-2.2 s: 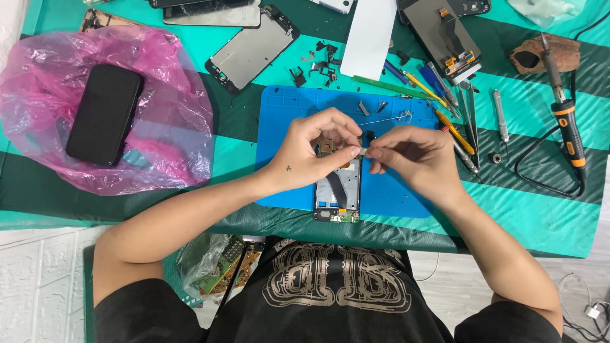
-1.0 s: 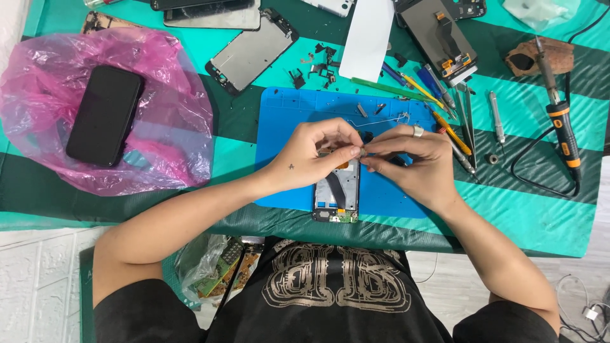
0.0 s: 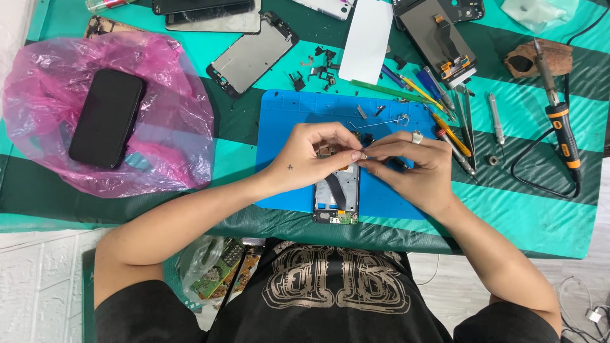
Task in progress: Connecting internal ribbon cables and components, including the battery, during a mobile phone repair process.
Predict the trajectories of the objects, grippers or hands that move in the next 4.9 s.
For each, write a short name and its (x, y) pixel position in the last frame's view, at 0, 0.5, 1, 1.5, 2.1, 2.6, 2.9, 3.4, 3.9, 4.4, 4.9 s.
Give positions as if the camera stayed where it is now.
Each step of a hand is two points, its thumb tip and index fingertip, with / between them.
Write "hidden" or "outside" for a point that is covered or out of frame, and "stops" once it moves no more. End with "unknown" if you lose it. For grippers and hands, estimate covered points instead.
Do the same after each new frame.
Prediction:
right hand: (360, 161)/(365, 153) (365, 156)/(367, 150) (367, 159)/(371, 149) (364, 160)/(369, 149) (368, 152)/(369, 143) (368, 153)/(370, 146) (366, 156)/(370, 149) (370, 158)/(371, 154) (372, 164)/(377, 145) (376, 163)/(384, 139) (368, 161)/(376, 148)

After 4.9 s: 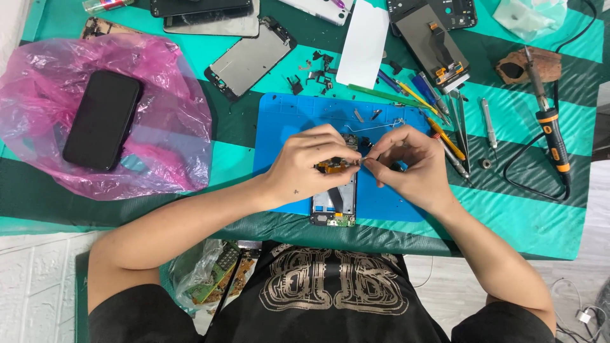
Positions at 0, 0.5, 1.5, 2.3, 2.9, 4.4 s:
right hand: (366, 165)/(373, 152) (363, 165)/(369, 155) (363, 167)/(367, 143) (363, 165)/(371, 141) (363, 159)/(373, 146) (364, 160)/(372, 125)

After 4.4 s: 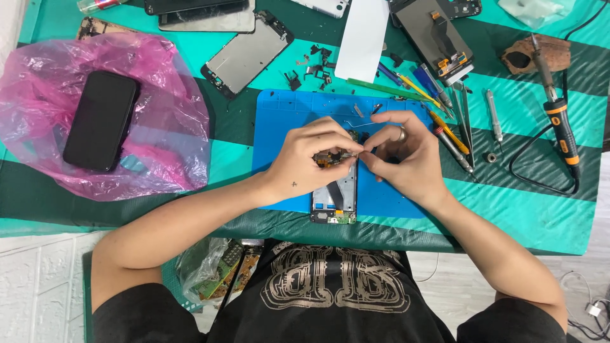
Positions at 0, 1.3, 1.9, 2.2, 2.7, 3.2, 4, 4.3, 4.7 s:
tiny white and metallic phone component: (359, 153) (362, 151) (360, 165) (359, 166) hidden hidden hidden hidden hidden
left hand: (352, 154)/(360, 153) (354, 153)/(359, 154) (356, 160)/(361, 172) (358, 161)/(360, 174) (359, 164)/(357, 180) (356, 160)/(357, 168) (351, 145)/(355, 157) (335, 115)/(338, 112) (311, 111)/(315, 110)
right hand: (364, 156)/(372, 120) (366, 155)/(374, 139) (364, 169)/(366, 172) (363, 175)/(364, 181) (365, 174)/(367, 179) (364, 172)/(359, 178) (363, 172)/(360, 172) (376, 154)/(361, 151) (382, 146)/(370, 149)

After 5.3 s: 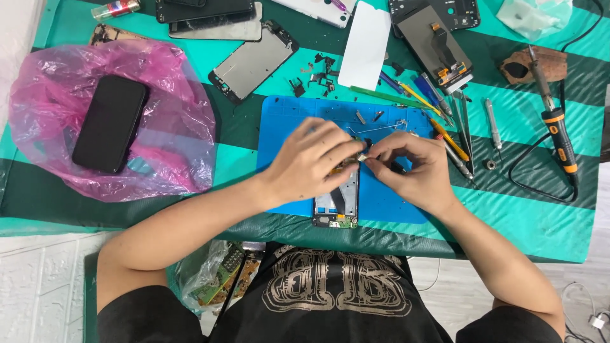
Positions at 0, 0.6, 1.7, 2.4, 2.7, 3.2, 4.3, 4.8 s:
tiny white and metallic phone component: (362, 157) (362, 158) (364, 162) (358, 166) (356, 163) (357, 164) (359, 165) (365, 176)
left hand: (359, 162)/(360, 151) (363, 168)/(360, 155) (357, 159)/(358, 166) (352, 159)/(347, 167) (350, 152)/(344, 164) (351, 162)/(348, 168) (353, 164)/(350, 168) (356, 171)/(349, 179)
right hand: (370, 161)/(369, 152) (368, 163)/(372, 154) (369, 166)/(378, 157) (362, 170)/(363, 166) (359, 174)/(359, 167) (364, 167)/(362, 167) (362, 166)/(362, 162) (363, 176)/(367, 183)

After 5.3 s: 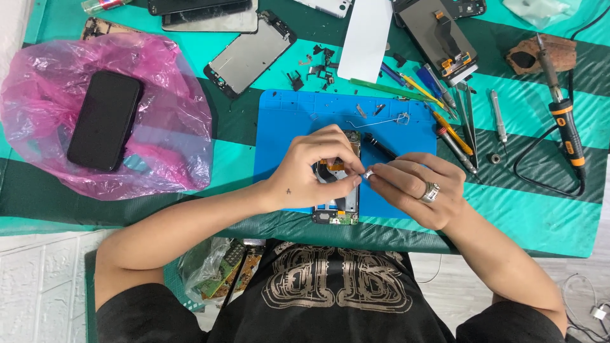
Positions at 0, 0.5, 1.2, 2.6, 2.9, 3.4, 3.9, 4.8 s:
tiny white and metallic phone component: (368, 173) (364, 170) (358, 167) (358, 150) (362, 147) (362, 152) (362, 158) (361, 160)
left hand: (360, 174)/(364, 174) (359, 170)/(357, 171) (351, 158)/(350, 171) (351, 152)/(350, 155) (351, 155)/(355, 153) (354, 151)/(345, 150) (357, 158)/(354, 162) (354, 156)/(355, 160)
right hand: (376, 172)/(370, 178) (364, 172)/(366, 172) (358, 167)/(362, 168) (386, 152)/(379, 152) (386, 151)/(376, 147) (383, 151)/(377, 146) (366, 166)/(364, 158) (365, 160)/(366, 144)

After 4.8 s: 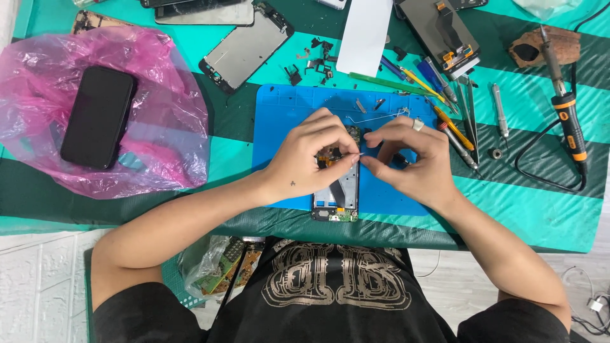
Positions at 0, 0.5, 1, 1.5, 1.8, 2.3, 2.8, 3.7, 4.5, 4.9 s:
left hand: (355, 152)/(355, 156) (348, 159)/(337, 175) (356, 187)/(336, 190) (352, 153)/(359, 157) (353, 155)/(357, 156) (359, 161)/(360, 164) (357, 157)/(365, 166) (357, 156)/(364, 152) (355, 158)/(361, 156) (355, 158)/(360, 156)
right hand: (365, 156)/(366, 139) (359, 168)/(362, 173) (358, 176)/(361, 182) (371, 158)/(364, 154) (371, 151)/(367, 142) (370, 161)/(368, 167) (364, 157)/(363, 168) (372, 158)/(375, 163) stops

